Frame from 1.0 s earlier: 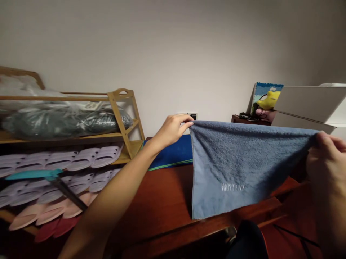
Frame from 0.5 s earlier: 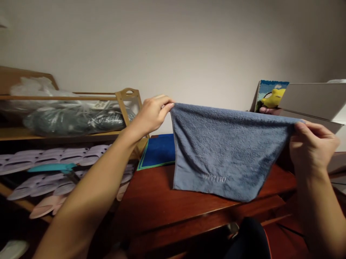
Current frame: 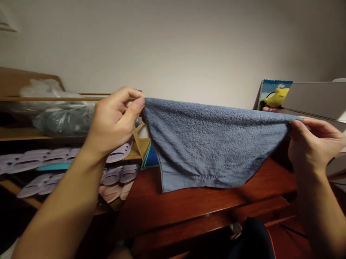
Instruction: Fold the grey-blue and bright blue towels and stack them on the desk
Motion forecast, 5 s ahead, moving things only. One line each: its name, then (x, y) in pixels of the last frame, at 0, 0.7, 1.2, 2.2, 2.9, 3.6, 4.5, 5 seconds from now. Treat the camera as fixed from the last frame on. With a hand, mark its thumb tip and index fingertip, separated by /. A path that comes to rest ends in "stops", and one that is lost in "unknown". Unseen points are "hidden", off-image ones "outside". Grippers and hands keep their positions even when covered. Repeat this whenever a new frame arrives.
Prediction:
grey-blue HAPPY LIFE towel: (208, 144) (193, 185) (190, 181) (189, 179) (188, 177) stops
left hand: (143, 100)/(148, 103) (150, 144)/(150, 146) (160, 144)/(159, 147) (180, 154)/(178, 149) (177, 168)/(176, 159) (177, 169)/(177, 159) (177, 173)/(177, 162) (176, 205)/(180, 186)
right hand: (291, 122)/(300, 119) (232, 139)/(232, 139) (213, 141)/(214, 143) (195, 153)/(195, 147) (218, 186)/(212, 173) (221, 189)/(225, 191) (226, 185)/(230, 182) (209, 197)/(204, 179)

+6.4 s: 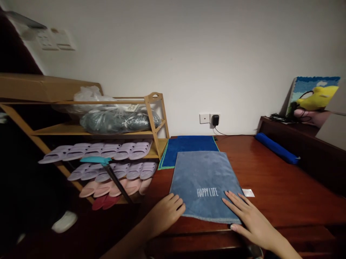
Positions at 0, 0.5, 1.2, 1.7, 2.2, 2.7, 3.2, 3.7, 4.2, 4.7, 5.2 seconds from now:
grey-blue HAPPY LIFE towel: (204, 181) (204, 181) (204, 181) (204, 182) (204, 182) (206, 180) (203, 168) (191, 153) (188, 142) (190, 149) (191, 153)
left hand: (179, 208)/(181, 213) (166, 218)/(176, 212) (186, 206)/(191, 186) (183, 181)/(187, 173) (183, 154)/(181, 152) (181, 150)/(180, 148) (171, 136)/(170, 135) (163, 119)/(159, 119) (161, 115)/(159, 114) (172, 130)/(170, 125) (183, 149)/(180, 144)

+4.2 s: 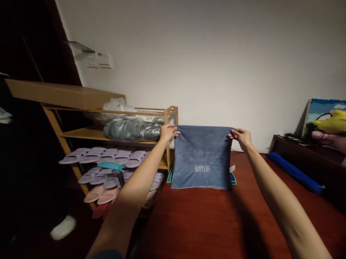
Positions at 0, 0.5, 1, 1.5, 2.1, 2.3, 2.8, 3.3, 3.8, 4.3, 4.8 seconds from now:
grey-blue HAPPY LIFE towel: (203, 157) (201, 162) (201, 166) stops
bright blue towel: (295, 173) (295, 173) (295, 173) (295, 173) (295, 173) (295, 173) (295, 173) (295, 173) (295, 173) (290, 168) (287, 170)
left hand: (178, 127)/(176, 126) (185, 142)/(183, 136) (193, 162)/(191, 156) (195, 163)/(193, 158) (196, 160)/(192, 155) (195, 162)/(192, 157) (196, 162)/(192, 157) (196, 162)/(192, 157) (195, 161)/(192, 157) (195, 160)/(192, 156) (193, 159)/(191, 159)
right hand: (230, 130)/(233, 132) (220, 144)/(221, 140) (209, 163)/(212, 157) (208, 166)/(209, 159) (206, 160)/(210, 156) (208, 157)/(211, 153) (211, 154)/(216, 152) (201, 169)/(202, 162) (224, 182)/(219, 173) (303, 182)/(312, 179) (298, 184)/(297, 186)

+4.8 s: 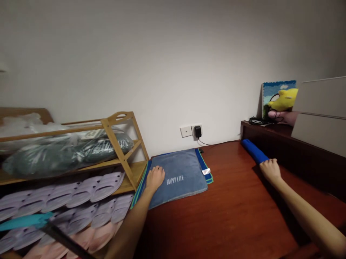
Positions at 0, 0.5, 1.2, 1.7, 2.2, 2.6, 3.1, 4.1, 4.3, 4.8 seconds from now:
bright blue towel: (256, 153) (248, 190) (218, 238) (200, 253) (198, 258) (196, 247) (199, 237) (197, 241) (194, 251) outside
left hand: (163, 170)/(163, 170) (198, 202)/(204, 198) outside/(209, 257) outside outside/(165, 257) (158, 234)/(158, 233) (163, 222)/(163, 221) (209, 207)/(207, 204) (197, 202)/(196, 198) (170, 230)/(169, 224)
right hand: (265, 165)/(265, 166) (232, 212)/(237, 210) (248, 221)/(235, 207) (243, 221)/(234, 213) (244, 221)/(239, 220) (234, 203)/(234, 206) (224, 197)/(224, 193) outside/(192, 240) outside (244, 241)/(243, 252)

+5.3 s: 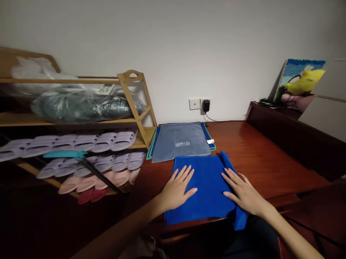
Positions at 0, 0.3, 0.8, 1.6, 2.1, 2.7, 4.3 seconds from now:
bright blue towel: (205, 187) (213, 188) (209, 186) (211, 191) (210, 191) (211, 191) (205, 180)
left hand: (196, 190)/(196, 171) (196, 189)/(196, 170) (186, 188)/(190, 175) (168, 165)/(171, 165) (172, 162)/(173, 165) (168, 158)/(167, 161) (138, 147)/(139, 149)
right hand: (226, 194)/(222, 174) (252, 190)/(244, 175) (233, 190)/(229, 172) (176, 164)/(173, 163) (177, 161)/(175, 162) (226, 153)/(228, 150) (260, 139)/(259, 140)

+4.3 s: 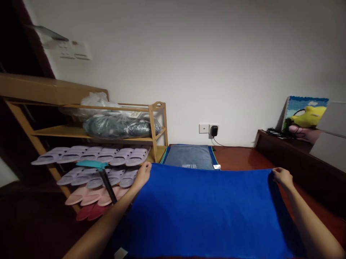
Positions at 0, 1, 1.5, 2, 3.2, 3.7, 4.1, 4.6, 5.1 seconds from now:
bright blue towel: (211, 210) (211, 205) (205, 205) (202, 204) (209, 208) stops
left hand: (151, 165)/(151, 167) (160, 204)/(165, 185) (153, 226)/(162, 203) (155, 227)/(162, 205) (154, 228)/(162, 204) (151, 231)/(160, 207) (149, 236)/(159, 210) (167, 184)/(167, 172) (178, 178)/(181, 167)
right hand: (271, 169)/(270, 170) (264, 193)/(263, 182) (281, 215)/(292, 226) (280, 209)/(284, 212) (303, 211)/(309, 203) (272, 212)/(273, 197) (276, 217)/(276, 200) (254, 183)/(254, 176) (244, 204)/(241, 186)

